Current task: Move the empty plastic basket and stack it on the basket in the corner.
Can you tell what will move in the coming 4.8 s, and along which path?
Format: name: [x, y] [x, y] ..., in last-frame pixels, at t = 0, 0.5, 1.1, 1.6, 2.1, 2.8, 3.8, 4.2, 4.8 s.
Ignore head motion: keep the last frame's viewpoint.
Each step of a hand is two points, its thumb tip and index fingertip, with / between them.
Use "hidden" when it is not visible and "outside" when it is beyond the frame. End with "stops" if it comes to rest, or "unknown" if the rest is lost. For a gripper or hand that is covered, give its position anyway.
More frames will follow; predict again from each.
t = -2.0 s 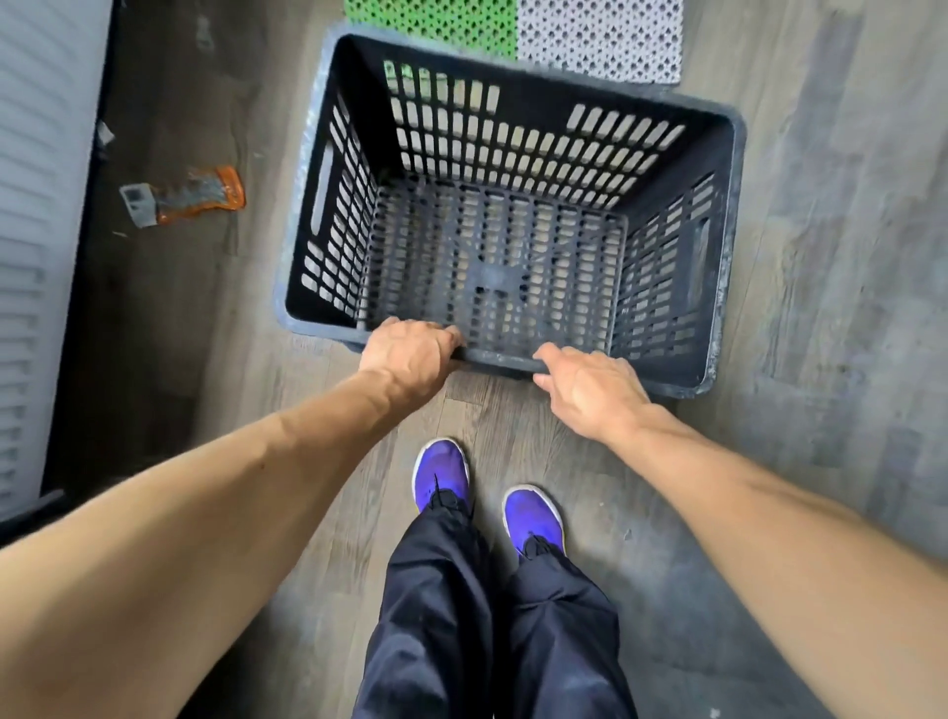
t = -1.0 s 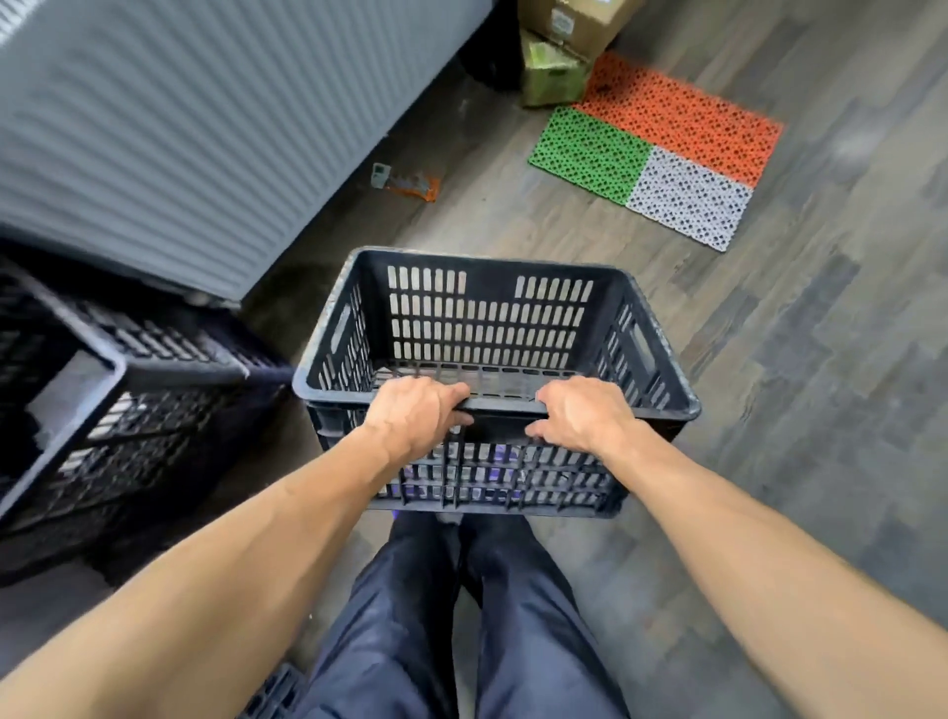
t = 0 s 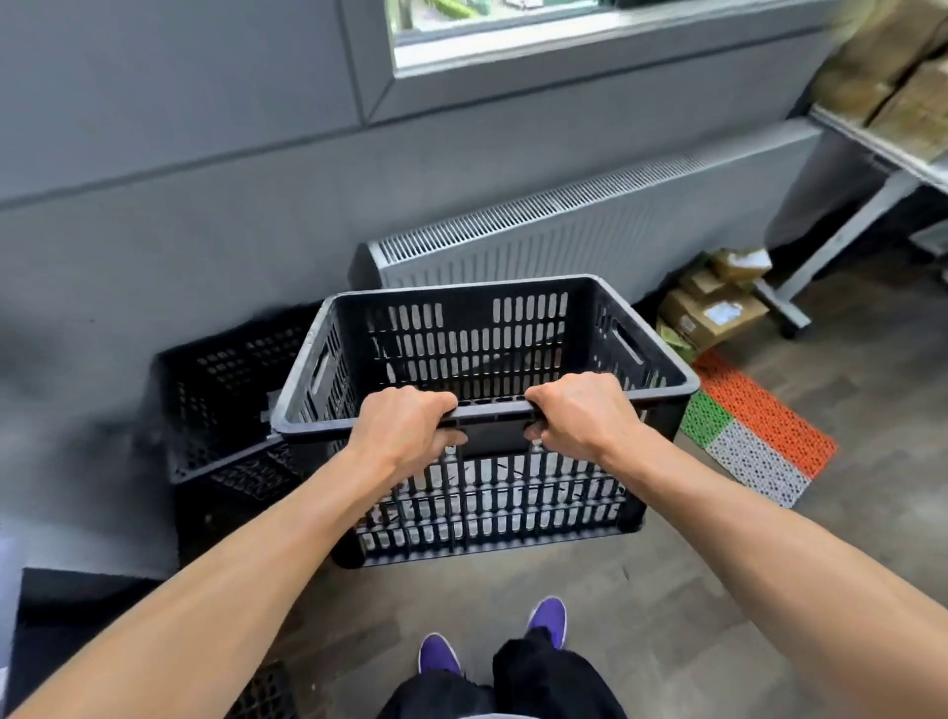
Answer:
large black slotted plastic basket with rounded rim: [486, 415] [325, 416] [247, 340] [224, 291] [200, 277] [204, 298] [207, 306] [210, 308] [214, 315]
left hand: [471, 428]/[439, 422] [313, 434]/[268, 431] [233, 366]/[188, 369] [227, 354]/[189, 347] [195, 351]/[171, 340] [198, 372]/[191, 377] [192, 376]/[186, 378] [192, 382]/[186, 395] [109, 430]/[117, 407]
right hand: [523, 423]/[537, 410] [369, 415]/[389, 395] [282, 339]/[295, 318] [271, 315]/[279, 298] [269, 336]/[267, 316] [279, 350]/[288, 345] [345, 335]/[346, 332] [344, 334]/[343, 330] [249, 375]/[253, 364]

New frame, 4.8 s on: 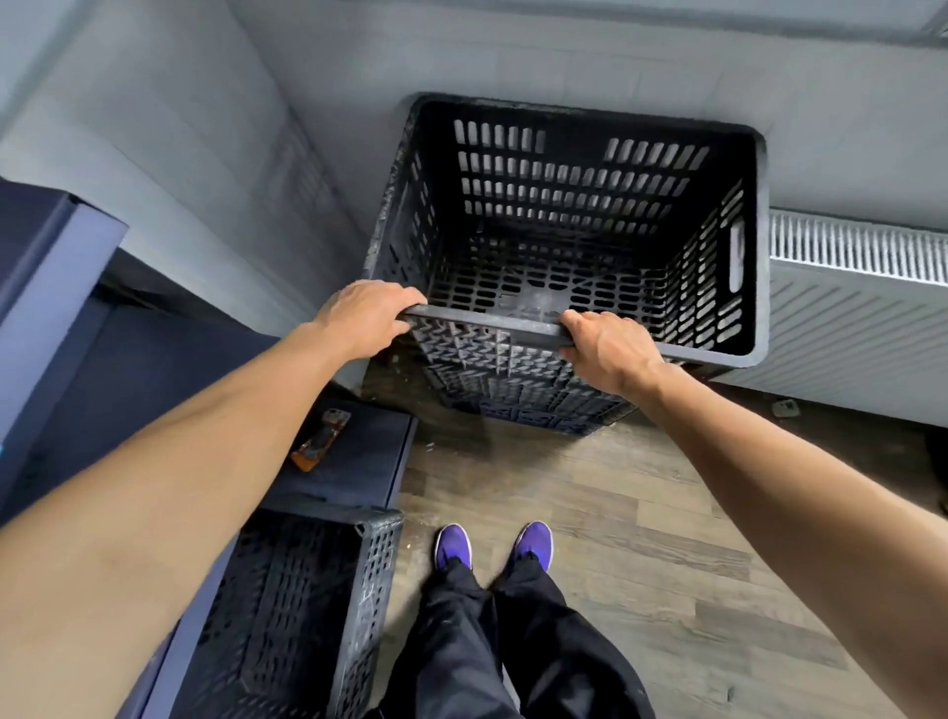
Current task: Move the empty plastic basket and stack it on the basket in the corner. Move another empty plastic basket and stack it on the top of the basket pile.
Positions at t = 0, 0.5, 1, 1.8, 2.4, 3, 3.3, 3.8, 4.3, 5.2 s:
large black slotted plastic basket with rounded rim: [566, 255] [549, 255] [542, 251] [550, 257] [552, 247] [552, 252] [563, 250] stops
left hand: [407, 324]/[422, 299] [388, 296]/[390, 308] [371, 293]/[386, 303] [374, 294]/[381, 309] [525, 321]/[507, 314] [526, 326]/[521, 307] [508, 343]/[517, 300] [468, 387]/[471, 339] [465, 492]/[451, 441] outside
right hand: [558, 343]/[567, 330] [547, 332]/[548, 330] [556, 330]/[551, 316] [552, 339]/[563, 321] [619, 352]/[652, 335] [619, 358]/[652, 316] [615, 389]/[640, 321] [558, 429]/[560, 368] [531, 492]/[512, 431] outside

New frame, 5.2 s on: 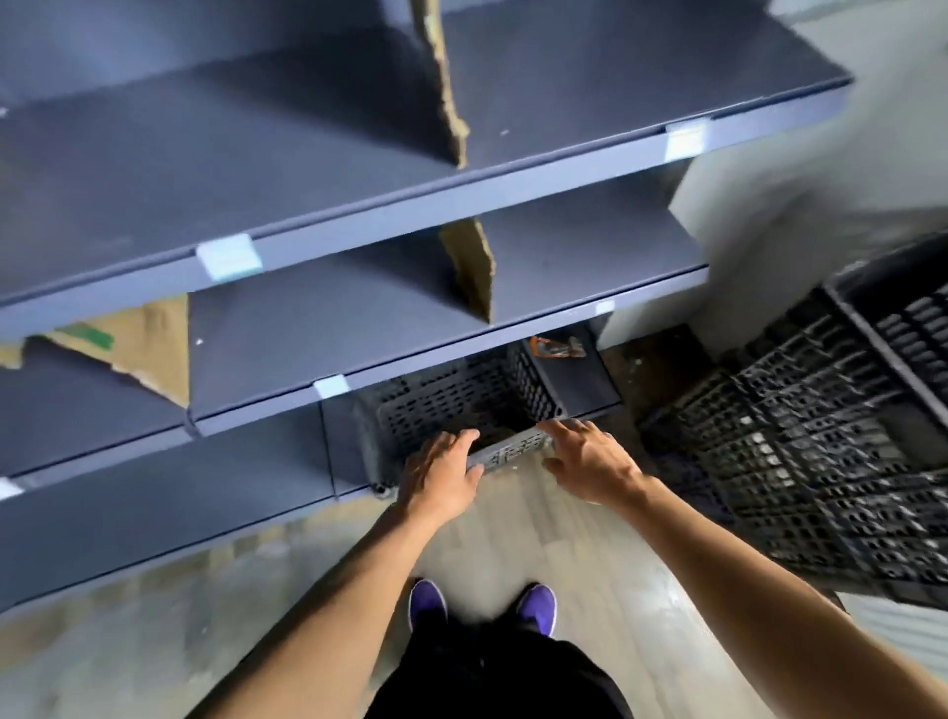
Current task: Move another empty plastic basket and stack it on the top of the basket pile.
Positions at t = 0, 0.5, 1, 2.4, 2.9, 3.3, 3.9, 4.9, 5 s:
black plastic basket with oval emblem and corner posts: [452, 412] [452, 412] [452, 412] [485, 469] [583, 518] [644, 519] [655, 638] outside outside
left hand: [481, 463]/[477, 431] [438, 514]/[439, 483] [451, 506]/[446, 468] [465, 516]/[451, 506] [537, 542]/[527, 508] [570, 526]/[567, 495] [587, 567]/[614, 528] [898, 547]/[887, 491] outside
right hand: [542, 462]/[538, 421] [480, 502]/[477, 471] [490, 495]/[489, 463] [523, 494]/[523, 488] [620, 540]/[624, 530] [681, 555]/[686, 534] [701, 683]/[729, 669] outside outside

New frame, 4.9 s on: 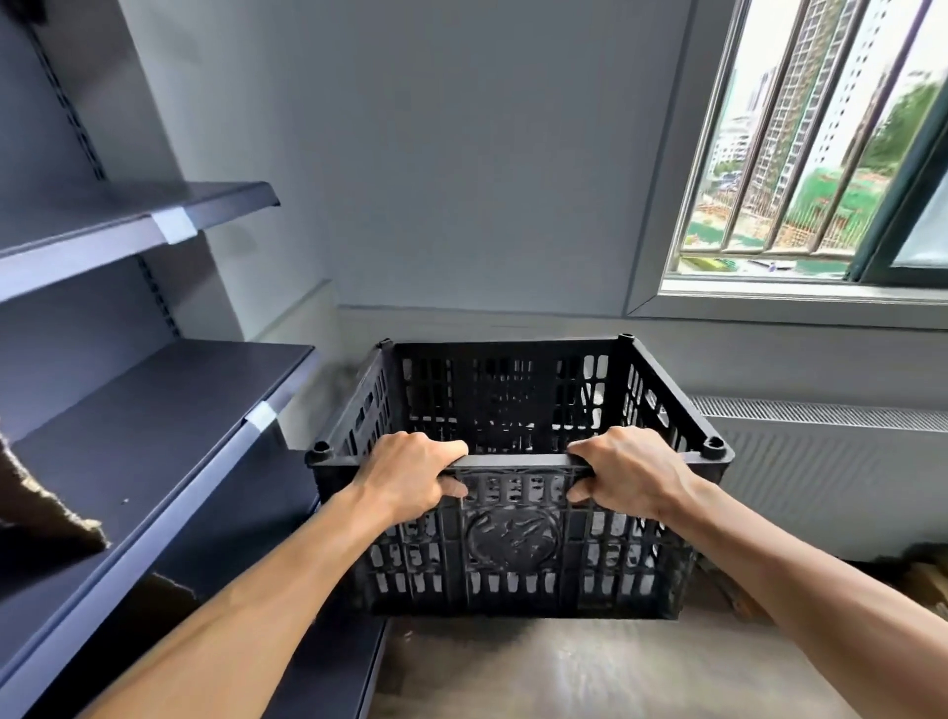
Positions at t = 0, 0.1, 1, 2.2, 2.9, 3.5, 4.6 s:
black plastic basket with oval emblem and corner posts: [517, 471] [514, 443] [522, 316] [499, 301] [491, 304] stops
left hand: [470, 479]/[446, 468] [470, 455]/[444, 441] [490, 339]/[470, 330] [480, 322]/[466, 314] [471, 327]/[456, 319] stops
right hand: [564, 489]/[584, 475] [561, 464]/[579, 451] [551, 341]/[563, 332] [531, 326]/[544, 317] [525, 333]/[537, 322] [528, 334]/[541, 325] [528, 336]/[545, 325]

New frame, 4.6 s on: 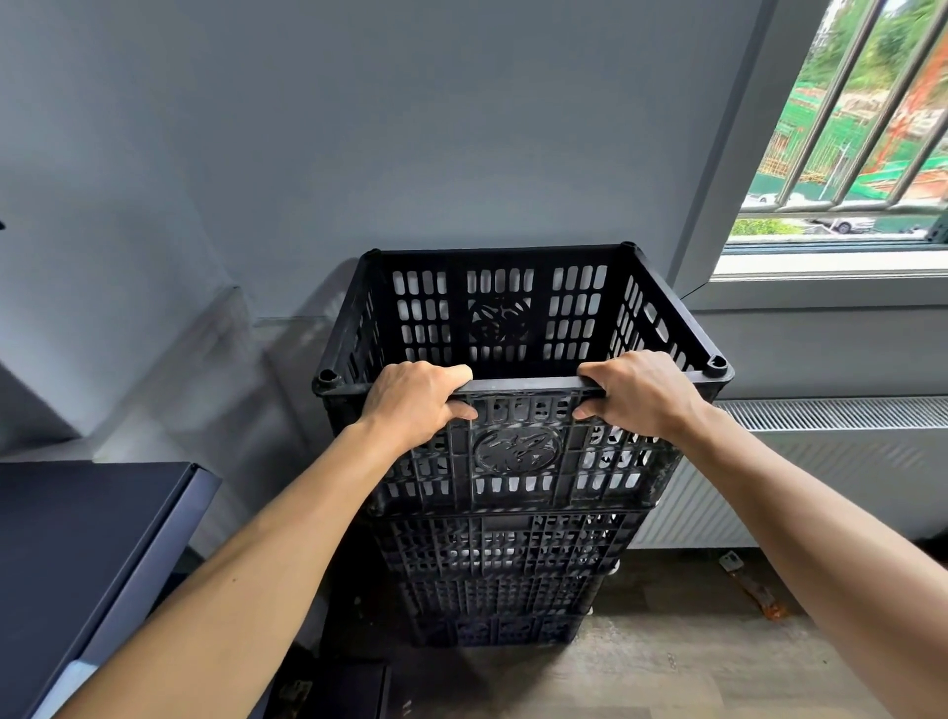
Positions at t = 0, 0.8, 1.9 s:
black plastic basket with oval emblem and corner posts: [515, 377] [514, 367] [546, 382]
left hand: [482, 405]/[447, 390] [484, 396]/[464, 382] [547, 429]/[535, 379]
right hand: [574, 408]/[604, 392] [572, 402]/[602, 387] [621, 441]/[611, 360]

